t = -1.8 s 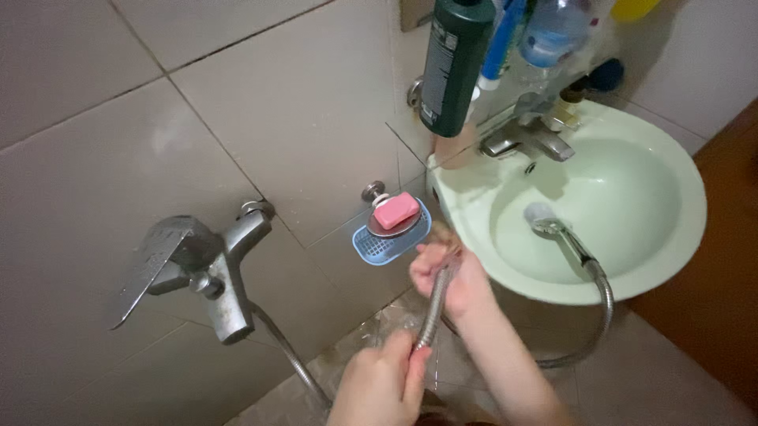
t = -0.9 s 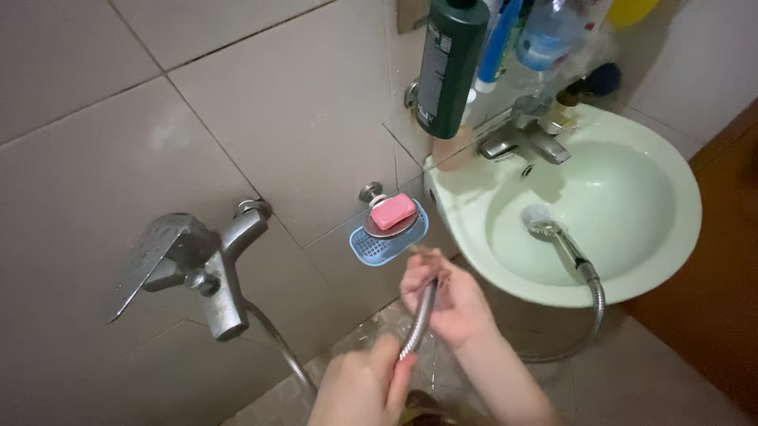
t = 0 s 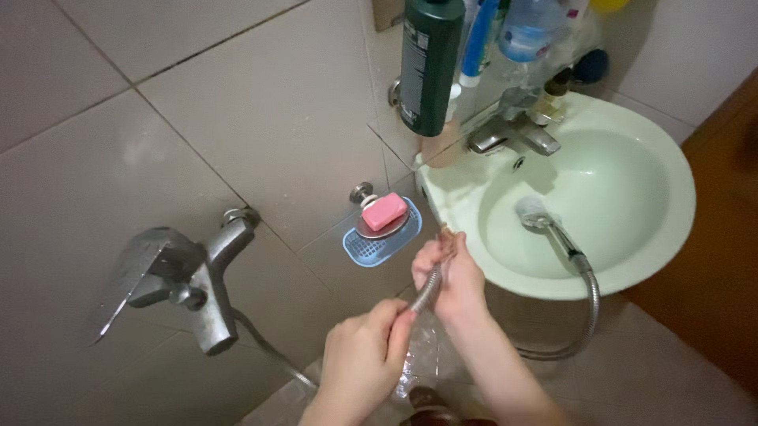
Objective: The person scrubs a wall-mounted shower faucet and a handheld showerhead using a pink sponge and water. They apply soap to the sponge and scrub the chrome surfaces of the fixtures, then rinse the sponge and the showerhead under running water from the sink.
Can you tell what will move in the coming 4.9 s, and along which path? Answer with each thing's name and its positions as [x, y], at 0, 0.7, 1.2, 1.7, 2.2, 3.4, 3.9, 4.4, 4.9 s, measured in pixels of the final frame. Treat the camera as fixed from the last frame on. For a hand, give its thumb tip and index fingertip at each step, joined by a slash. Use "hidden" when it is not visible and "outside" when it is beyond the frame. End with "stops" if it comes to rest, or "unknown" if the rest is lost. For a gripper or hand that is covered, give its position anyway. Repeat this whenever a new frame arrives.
pink mesh sponge: [443, 247] [439, 253] [430, 251] [425, 234] [431, 228] [415, 259] [477, 231] [438, 220] [462, 241]
flexible metal shower hose: [426, 291] [407, 292] [421, 278] [426, 262] [430, 246] [418, 281] [416, 302] [465, 217] [455, 265]
left hand: [409, 318]/[404, 313] [369, 324]/[364, 321] [428, 279]/[413, 275] [427, 251]/[413, 251] [433, 248]/[414, 247] [420, 294]/[404, 291] [353, 362]/[342, 356] [435, 234]/[428, 233] [452, 274]/[441, 269]
right hand: [462, 228]/[444, 237] [450, 248]/[437, 248] [450, 238]/[428, 242] [445, 223]/[425, 225] [454, 220]/[428, 221] [433, 244]/[412, 256] [485, 216]/[479, 218] [467, 222]/[442, 212] [461, 228]/[459, 233]

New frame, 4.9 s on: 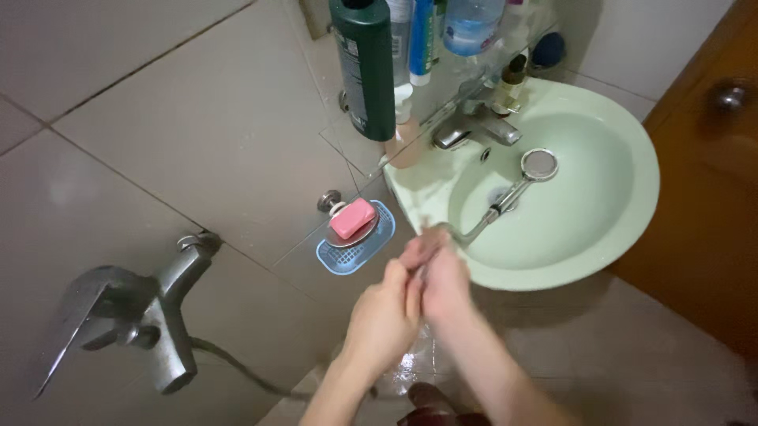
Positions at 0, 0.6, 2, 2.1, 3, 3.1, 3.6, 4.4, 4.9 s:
pink mesh sponge: [429, 243] [443, 233] [509, 250] [476, 240] [438, 254] [461, 264] [466, 268] [480, 276] [515, 236]
flexible metal shower hose: [420, 270] [445, 274] [426, 251] [422, 262] [463, 256] [475, 249] [490, 259] [490, 276] [530, 245]
left hand: [415, 282]/[404, 277] [435, 306]/[418, 308] [403, 262]/[405, 264] [413, 248]/[419, 245] [441, 236]/[438, 209] [447, 238]/[453, 220] [466, 255]/[463, 251] [486, 287]/[489, 271] [516, 232]/[510, 235]
right hand: [427, 229]/[425, 234] [446, 226]/[438, 221] [516, 244]/[503, 229] [485, 235]/[471, 226] [475, 235]/[439, 232] [481, 242]/[450, 235] [487, 251]/[448, 239] [498, 242]/[490, 248] [515, 231]/[494, 228]

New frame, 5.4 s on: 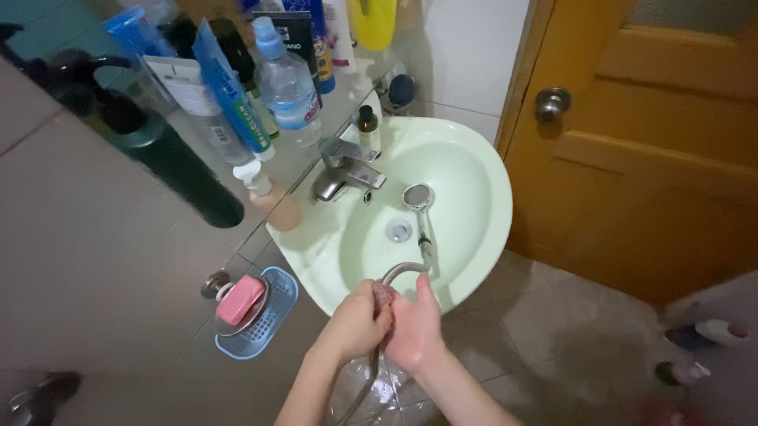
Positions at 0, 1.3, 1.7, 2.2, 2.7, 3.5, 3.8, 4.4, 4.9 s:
pink mesh sponge: [383, 298] [379, 295] [385, 288] [382, 296] [383, 274] [424, 246] [408, 252] [434, 236] [432, 238]
flexible metal shower hose: [391, 277] [385, 289] [381, 294] [382, 303] [386, 299] [405, 273] [402, 266] [417, 268] [417, 252]
chrome handheld showerhead: [420, 217] [410, 209] [414, 215] [414, 217] [410, 213] [429, 216] [426, 219] [438, 215] [437, 216]
left hand: [388, 306]/[379, 294] [378, 308]/[369, 306] [384, 308]/[375, 300] [384, 318]/[371, 317] [384, 321]/[373, 315] [393, 284]/[385, 286] [404, 260]/[395, 264] [413, 275]/[401, 285] [416, 253]/[415, 247]
right hand: [421, 277]/[370, 285] [382, 284]/[374, 289] [380, 289]/[381, 287] [381, 277]/[377, 281] [379, 249]/[375, 253] [422, 233]/[425, 242] [410, 237]/[403, 245] [433, 219]/[430, 223] [437, 222]/[430, 223]

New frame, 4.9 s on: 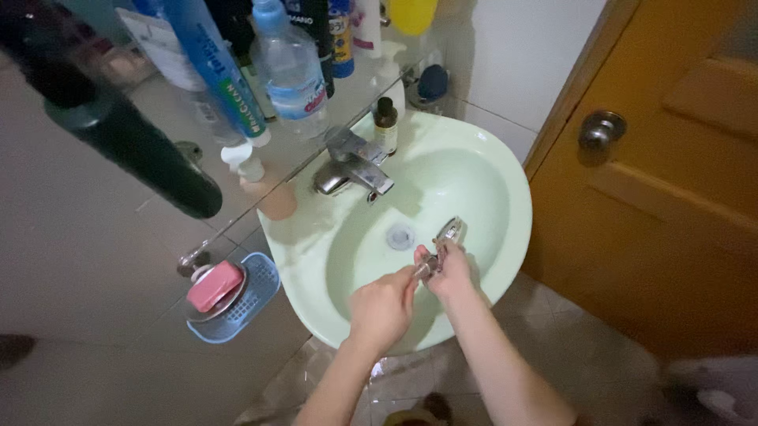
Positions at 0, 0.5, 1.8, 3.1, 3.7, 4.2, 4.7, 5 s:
pink mesh sponge: [438, 256] [434, 263] outside outside outside outside outside outside
flexible metal shower hose: [418, 273] [390, 294] outside stops
chrome handheld showerhead: [445, 240] [408, 242] [236, 337] hidden hidden hidden hidden hidden
left hand: [414, 282]/[414, 274] [386, 308]/[384, 299] outside outside outside outside outside outside
right hand: [446, 239]/[438, 239] [428, 249]/[432, 247] outside outside outside outside outside outside

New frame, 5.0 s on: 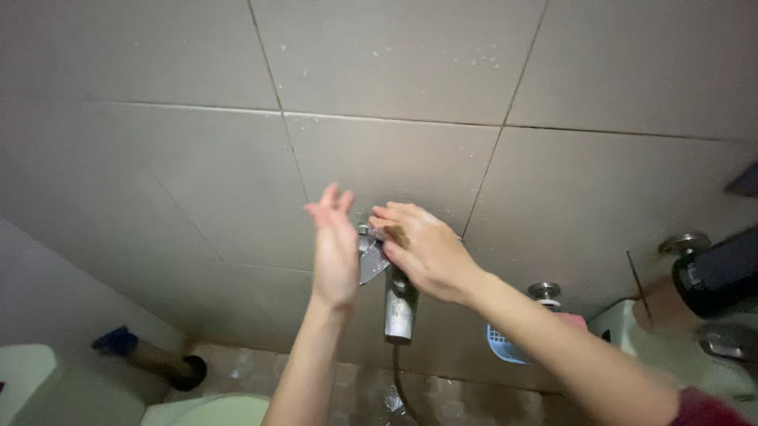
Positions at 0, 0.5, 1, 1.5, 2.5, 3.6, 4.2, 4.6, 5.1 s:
pink mesh sponge: [396, 234] [426, 250] [425, 256] [427, 255] [423, 247] [365, 267] [386, 264] [389, 319] [401, 280]
left hand: [307, 206]/[334, 182] [415, 232]/[398, 214] [414, 242]/[407, 213] [417, 244]/[410, 214] [414, 242]/[405, 212] [353, 233]/[370, 223] [364, 263]/[376, 235] [384, 313]/[401, 278] [391, 262]/[409, 236]
right hand: [382, 249]/[370, 221] [431, 270]/[422, 238] [428, 268]/[423, 246] [430, 255]/[426, 237] [425, 257]/[421, 239] [374, 275]/[358, 245] [391, 243]/[413, 210] [413, 281]/[386, 264] [418, 279]/[371, 276]

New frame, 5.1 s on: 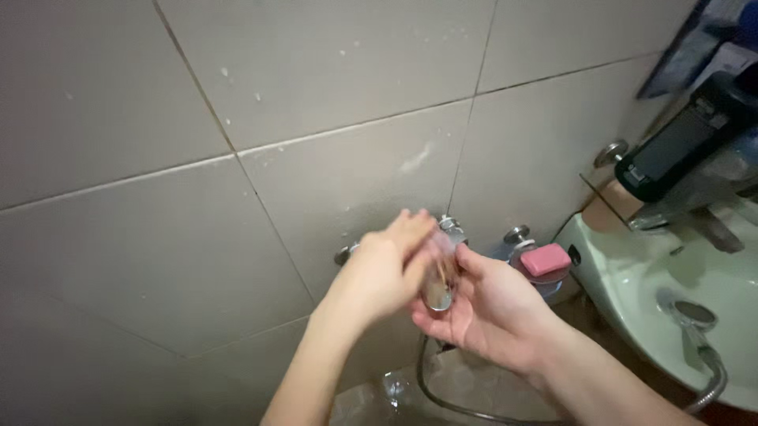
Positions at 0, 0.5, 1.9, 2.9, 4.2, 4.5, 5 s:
pink mesh sponge: [438, 260] [413, 254] [430, 248] [449, 217] [428, 215] [441, 228] [428, 231]
left hand: [424, 248]/[425, 219] [401, 251]/[421, 268] [428, 237]/[440, 261] [457, 281]/[456, 252] [475, 288]/[432, 234] stops
right hand: [457, 251]/[414, 269] [435, 259]/[427, 282] [461, 268]/[449, 294] [460, 215]/[457, 200] [430, 229]/[423, 222] [439, 256]/[431, 240] [433, 242]/[427, 234]

